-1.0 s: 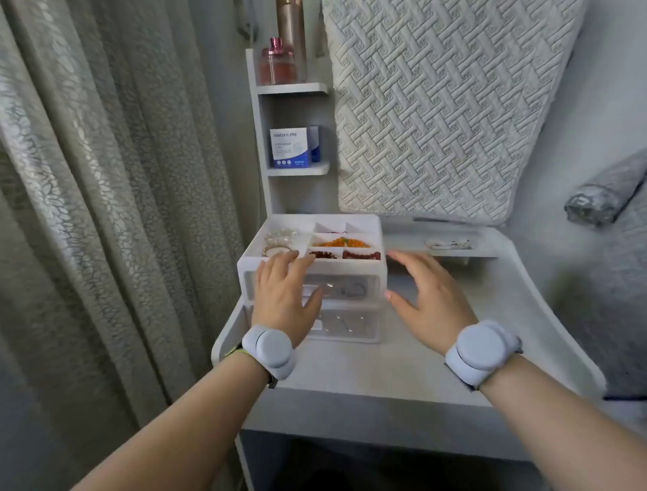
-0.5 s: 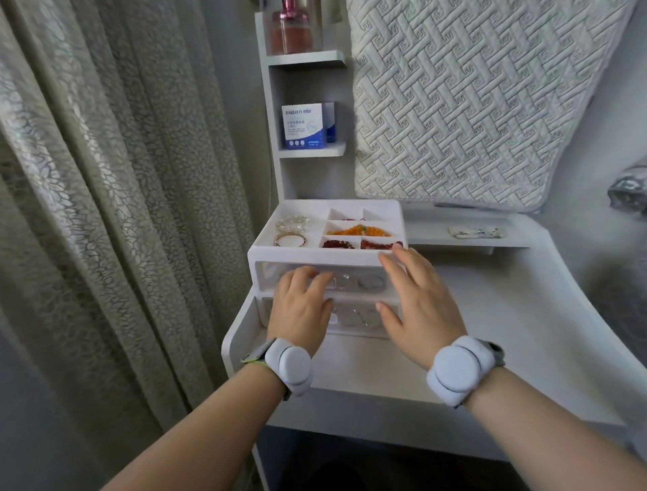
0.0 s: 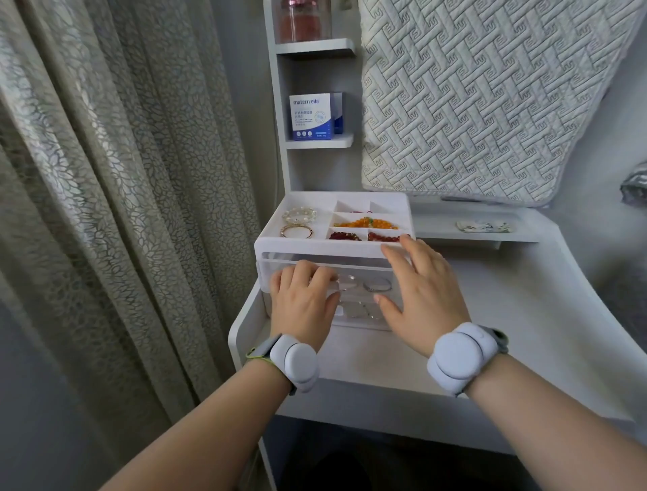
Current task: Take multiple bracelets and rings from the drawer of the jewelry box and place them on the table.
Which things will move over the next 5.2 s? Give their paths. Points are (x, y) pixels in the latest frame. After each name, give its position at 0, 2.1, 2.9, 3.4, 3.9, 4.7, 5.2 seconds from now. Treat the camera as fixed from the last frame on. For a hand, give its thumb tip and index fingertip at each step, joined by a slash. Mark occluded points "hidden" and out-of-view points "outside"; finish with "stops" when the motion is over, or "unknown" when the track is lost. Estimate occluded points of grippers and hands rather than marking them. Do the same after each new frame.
clear upper drawer: (332, 280) (324, 293) stops
pair of thin silver bangles: (376, 283) (367, 300) (405, 251) (506, 287) (492, 331) (486, 334) (486, 334)
left hand: (333, 294)/(328, 279) (334, 280)/(336, 278) (391, 231)/(387, 239) (481, 245)/(480, 249) (478, 265)/(471, 268) (299, 236)/(301, 239) (259, 264)/(262, 268)
right hand: (379, 301)/(388, 255) (368, 275)/(368, 283) (410, 231)/(396, 227) (510, 272)/(501, 273) (498, 325)/(493, 331) (369, 245)/(362, 238) (301, 282)/(279, 285)

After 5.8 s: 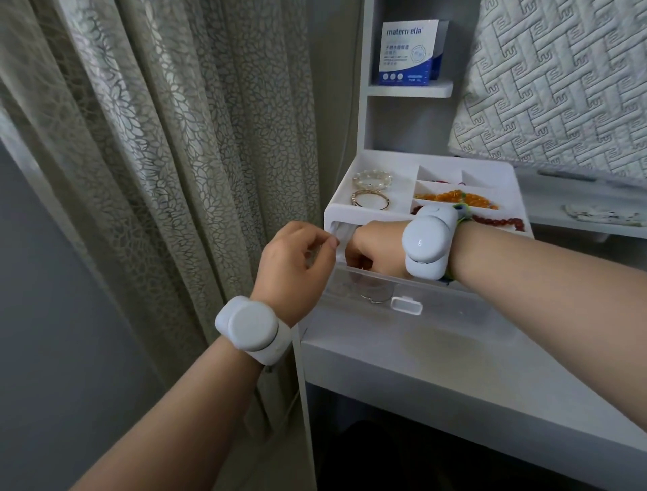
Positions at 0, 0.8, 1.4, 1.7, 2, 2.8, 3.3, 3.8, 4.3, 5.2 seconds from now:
clear upper drawer: (414, 296) (414, 296) (414, 296) (414, 296) (414, 296) (414, 296) (414, 296) (414, 296) (414, 296) (432, 269)
thin silver bracelet: (372, 290) (438, 255) (508, 218) (596, 308) (549, 351) stops
small silver ring: hidden hidden hidden hidden hidden hidden hidden hidden (368, 243) (531, 249)
left hand: (330, 239)/(335, 244) (333, 240)/(339, 244) (439, 262)/(435, 264) (492, 280)/(481, 285) (500, 282)/(477, 292) (396, 259)/(384, 237) (324, 261)/(326, 245) (327, 267)/(328, 249) (372, 280)/(348, 244) (429, 265)/(415, 224)

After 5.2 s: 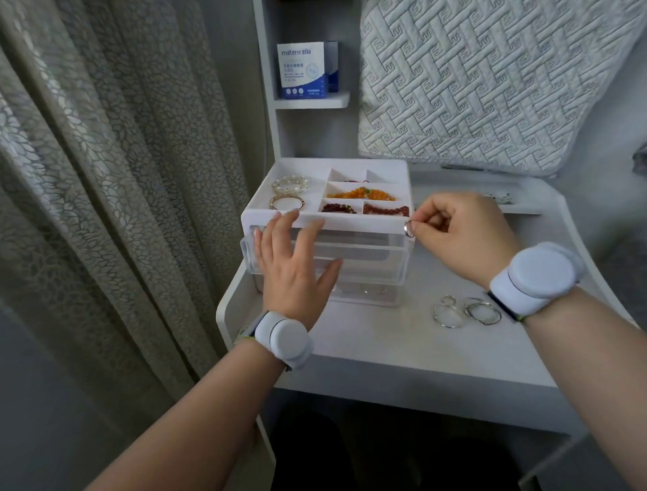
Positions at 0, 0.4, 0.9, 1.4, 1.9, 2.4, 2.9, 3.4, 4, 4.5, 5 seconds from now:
clear lower drawer: (349, 294) (349, 294) (349, 294) (332, 284) (329, 286) (326, 301) (322, 313) (320, 318) (321, 312) stops
small silver ring: (409, 230) (453, 282) (450, 301) hidden hidden hidden hidden hidden hidden hidden hidden
thin silver bangle: hidden hidden (375, 293) (375, 293) (375, 293) (375, 293) (375, 293) (375, 293) (375, 293) (356, 329) (360, 298)
thin silver bangle: hidden hidden hidden hidden (339, 324) (339, 324) (339, 324) (339, 324) (339, 324) (349, 315) (364, 292)
left hand: (337, 254)/(319, 219) (342, 248)/(320, 201) (362, 296)/(360, 290) (333, 301)/(334, 280) (331, 301)/(329, 278) (324, 316)/(322, 306) (320, 323)/(316, 315) (324, 322)/(317, 315) (330, 319)/(319, 306) (330, 321)/(320, 308) (349, 315)/(337, 299)
right hand: (409, 225)/(411, 228) (456, 278)/(458, 284) (457, 301)/(455, 309) (425, 295)/(419, 299) (390, 307)/(391, 275) (385, 310)/(384, 293) (367, 303)/(370, 298) (371, 288)/(359, 276) (360, 307)/(351, 313) (363, 301)/(365, 307) (378, 278)/(376, 279)

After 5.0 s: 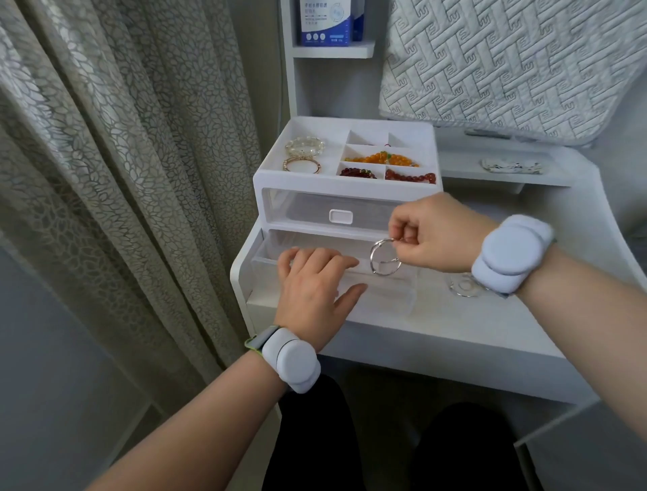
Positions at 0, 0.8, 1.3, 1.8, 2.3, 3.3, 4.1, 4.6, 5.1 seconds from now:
thin silver bangle: (385, 257) (540, 306) (529, 304) (534, 326) hidden hidden hidden hidden hidden
thin silver bangle: (384, 254) (512, 295) (508, 294) hidden hidden hidden hidden hidden hidden
wide silver bangle: (303, 265) (303, 265) (303, 265) (303, 265) (303, 265) (303, 265) (294, 256) (293, 242) (294, 267)
left hand: (364, 279)/(352, 263) (449, 292)/(442, 271) (431, 291)/(423, 271) (363, 292)/(350, 264) (342, 291)/(331, 264) (298, 281)/(294, 260) (291, 253)/(289, 236) (275, 218)/(282, 218) (280, 246)/(285, 247)
right hand: (396, 243)/(394, 244) (521, 301)/(521, 305) (515, 282)/(522, 292) (494, 267)/(491, 270) (423, 268)/(417, 255) (312, 259)/(299, 267) (313, 249)/(313, 251) (330, 259)/(318, 250) (347, 264)/(343, 267)

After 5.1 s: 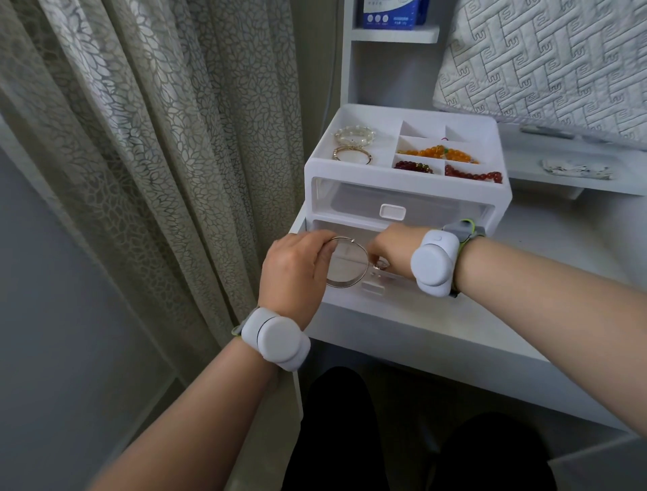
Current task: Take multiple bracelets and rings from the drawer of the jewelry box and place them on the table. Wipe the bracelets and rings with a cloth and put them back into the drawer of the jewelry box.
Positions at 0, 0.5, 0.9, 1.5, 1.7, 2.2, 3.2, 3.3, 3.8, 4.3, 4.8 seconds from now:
clear lower drawer: (382, 273) (382, 273) (382, 273) (392, 270) (391, 261) (390, 248) (383, 243) stops
wide silver bangle: (345, 261) (350, 267) (361, 278) (392, 283) (394, 271) (390, 254) (566, 269) (565, 262) (559, 257) (551, 265) (551, 265)
cluster of silver rings: (380, 264) (381, 262) (390, 248) (454, 286) (452, 292) (449, 287) (593, 283) (588, 286) stops
left hand: (332, 238)/(335, 239) (338, 245)/(341, 244) (348, 258)/(350, 255) (379, 261)/(378, 262) (384, 249)/(381, 251) (379, 233)/(377, 236) (560, 247)/(554, 238) (560, 242)/(553, 237) (553, 236)/(545, 239) (526, 246)/(522, 254) (533, 241)/(527, 243)
right hand: (391, 262)/(386, 263) (380, 258)/(377, 260) (389, 238)/(384, 240) (459, 278)/(453, 277) (456, 282)/(451, 282) (456, 276)/(450, 277) (602, 279)/(597, 278) (599, 281)/(589, 281) (606, 267)/(599, 255) (616, 201)/(613, 184) (580, 182)/(572, 164)

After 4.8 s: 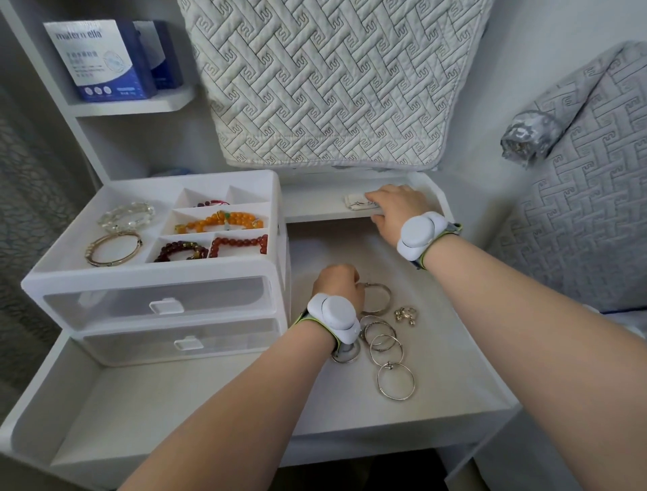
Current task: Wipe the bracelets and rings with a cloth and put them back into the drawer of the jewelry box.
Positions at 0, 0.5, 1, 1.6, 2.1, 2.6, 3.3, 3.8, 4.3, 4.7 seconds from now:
thin silver bangle: (396, 382) (396, 382) (396, 382) (396, 382) (396, 382) (399, 368) (329, 394) (303, 397) (304, 401) (287, 408)
white patterned cloth: (362, 201) (374, 215) (383, 269) (379, 311) (439, 335) (457, 355) (345, 401) (317, 427) (307, 443) (307, 427)
left hand: (355, 278)/(355, 278) (378, 242)/(357, 220) (390, 268)/(383, 267) (372, 299)/(363, 308) (393, 379)/(391, 374) (395, 367)/(397, 371) (331, 363)/(332, 375) (293, 374)/(302, 369) (291, 384)/(296, 382) (281, 385)/(283, 378)
right hand: (377, 212)/(369, 196) (385, 208)/(376, 203) (399, 265)/(401, 268) (405, 283)/(403, 289) (438, 324)/(444, 325) (454, 343)/(465, 348) (348, 382)/(333, 380) (316, 401)/(309, 413) (295, 391)/(297, 418) (317, 388)/(296, 405)

